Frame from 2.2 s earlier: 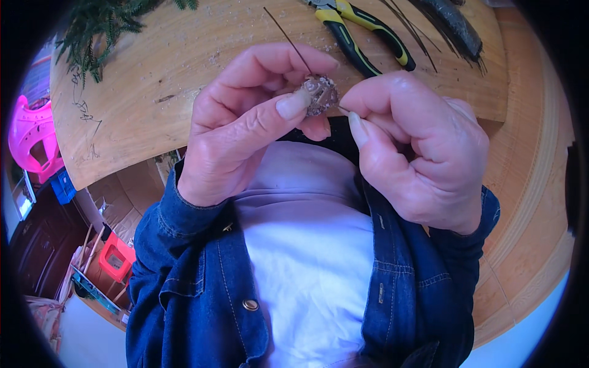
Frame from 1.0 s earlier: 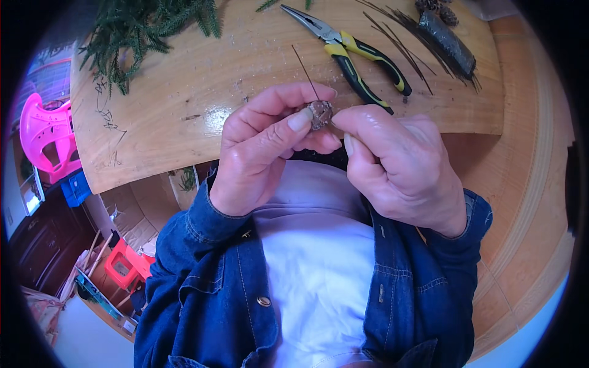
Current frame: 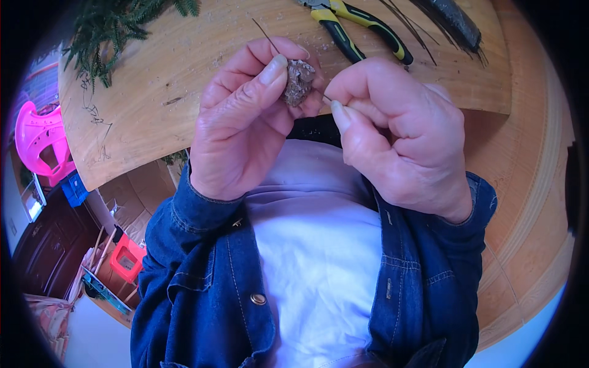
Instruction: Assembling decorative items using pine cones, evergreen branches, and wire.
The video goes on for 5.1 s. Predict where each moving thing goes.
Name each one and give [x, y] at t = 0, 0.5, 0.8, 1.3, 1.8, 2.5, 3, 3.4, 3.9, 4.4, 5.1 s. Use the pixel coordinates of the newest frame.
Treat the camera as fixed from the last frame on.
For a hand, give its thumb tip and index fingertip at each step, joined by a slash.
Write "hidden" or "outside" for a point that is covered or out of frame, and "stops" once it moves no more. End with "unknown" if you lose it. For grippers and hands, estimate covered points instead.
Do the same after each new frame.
small brown pine cone: [298, 82] [312, 105] [338, 130] [345, 139] [310, 135] [261, 118] [263, 100] [286, 109] [275, 113] [282, 116] [255, 136]
thin brown wire: [279, 53] [311, 78] [336, 99] [358, 108] [309, 117] [271, 90] [290, 96] [299, 84] [283, 99] [293, 97] [270, 119]
left hand: [266, 70]/[294, 47] [286, 87]/[322, 82] [341, 116]/[347, 107] [341, 158]/[338, 119] [313, 162]/[315, 135] [237, 114]/[262, 66] [243, 102]/[270, 74] [288, 124]/[286, 89] [277, 126]/[276, 92] [279, 127]/[281, 98] [235, 134]/[273, 127]
right hand: [348, 111]/[338, 105] [381, 122]/[371, 115] [401, 140]/[391, 131] [395, 155]/[387, 151] [320, 92]/[311, 83] [291, 74]/[292, 71] [333, 67]/[331, 68] [289, 100]/[308, 101] [284, 95]/[299, 94] [283, 91]/[295, 95] [261, 135]/[249, 104]

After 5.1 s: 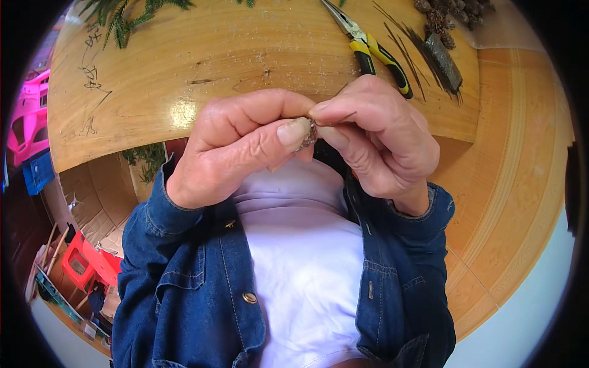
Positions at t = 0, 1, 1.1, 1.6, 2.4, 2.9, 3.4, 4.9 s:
small brown pine cone: [308, 134] [298, 112] [302, 120] [316, 110] [298, 92] [322, 68] [324, 83] [338, 56]
thin brown wire: [331, 122] [323, 90] [332, 104] [346, 79] [308, 60] [336, 46] [330, 66] [351, 25]
green evergreen sprig: hidden [126, 10] [126, 10] [126, 10] [126, 10] [126, 10] [146, 6] [272, 29]
left hand: [298, 128]/[318, 130] [304, 123]/[303, 100] [306, 126]/[306, 98] [312, 125]/[312, 105] [289, 109]/[285, 71] [280, 108]/[298, 43] [130, 2]/outside [171, 21]/[180, 0]
right hand: [319, 134]/[324, 105] [316, 106]/[340, 103] [325, 106]/[350, 107] [337, 89]/[358, 97] [325, 106]/[320, 83] [316, 78]/[314, 52] [319, 102]/[314, 75] [354, 53]/[324, 39]

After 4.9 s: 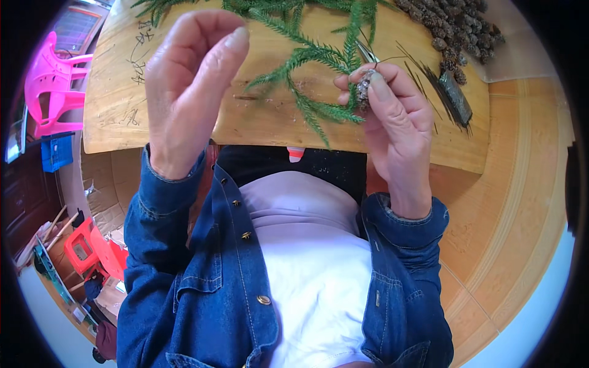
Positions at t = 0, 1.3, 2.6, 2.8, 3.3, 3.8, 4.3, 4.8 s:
small brown pine cone: [365, 89] [360, 98] [402, 85] [442, 90] [378, 130] [347, 120] [335, 118] [357, 111]
thin brown wire: [377, 63] [374, 78] [420, 65] [409, 75] [370, 113] [330, 98] [315, 94] hidden
green evergreen sprig: [315, 61] [310, 73] [312, 100] [306, 93] [307, 82] [310, 90] [305, 87] [312, 91]
left hand: [239, 40]/[245, 23] [277, 69]/[280, 60] [303, 64]/[311, 70] [288, 58]/[299, 65] [282, 58]/[297, 60] [287, 67]/[300, 74] [285, 77]/[300, 75] [278, 87]/[299, 76]
right hand: [378, 87]/[356, 74] [364, 106]/[352, 79] [415, 83]/[393, 60] [456, 97]/[438, 69] [360, 146]/[371, 105] [336, 133]/[357, 109] [331, 126]/[346, 103] [350, 118]/[362, 99]

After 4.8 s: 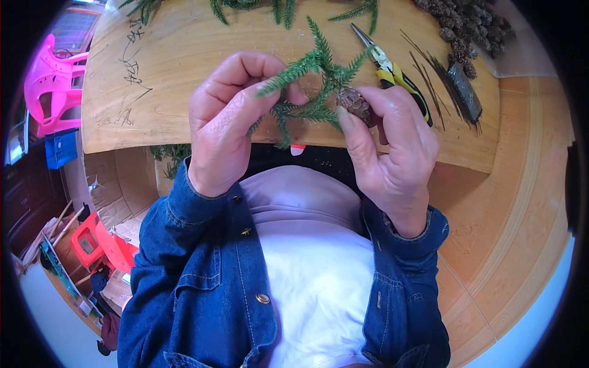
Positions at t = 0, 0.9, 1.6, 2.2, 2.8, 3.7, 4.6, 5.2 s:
small brown pine cone: [354, 106] [370, 144] [368, 128] [355, 122] [352, 119] [358, 123] [366, 120] [353, 145]
thin brown wire: hidden hidden [357, 107] [335, 95] [314, 84] [333, 83] [349, 78] [356, 96]
green evergreen sprig: [306, 85] [294, 79] [325, 93] [331, 101] [323, 108] [339, 102] [357, 95] [358, 121]
left hand: [264, 82]/[289, 69] [268, 69]/[280, 68] [285, 105]/[306, 91] [308, 118]/[321, 106] [293, 102]/[314, 100] [330, 115]/[331, 95] [337, 102]/[341, 89] [338, 115]/[346, 107]
right hand: [347, 113]/[360, 92] [359, 153]/[372, 126] [363, 143]/[372, 112] [350, 139]/[362, 111] [344, 132]/[354, 105] [354, 131]/[365, 114] [355, 126]/[372, 116] [393, 94]/[388, 88]

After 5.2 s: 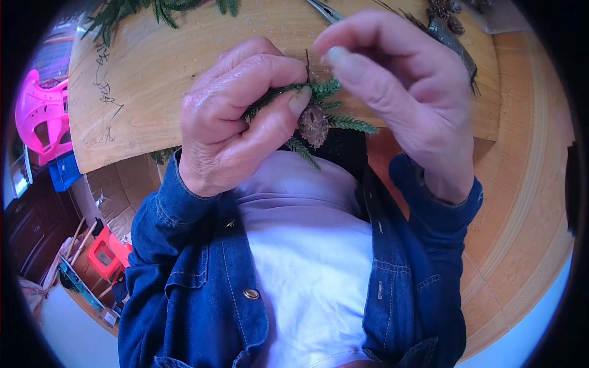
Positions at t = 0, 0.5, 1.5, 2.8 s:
small brown pine cone: [313, 124] [311, 128] [272, 126] [248, 158]
thin brown wire: [307, 69] [309, 70] hidden [291, 104]
green evergreen sprig: [315, 97] [307, 96] [260, 96] [254, 136]
left hand: [290, 94]/[298, 84] [297, 100]/[303, 86] [266, 105]/[268, 91] [262, 117]/[288, 115]
right hand: [344, 57]/[341, 51] [319, 77]/[323, 69] [290, 81]/[299, 69] [323, 97]/[278, 82]

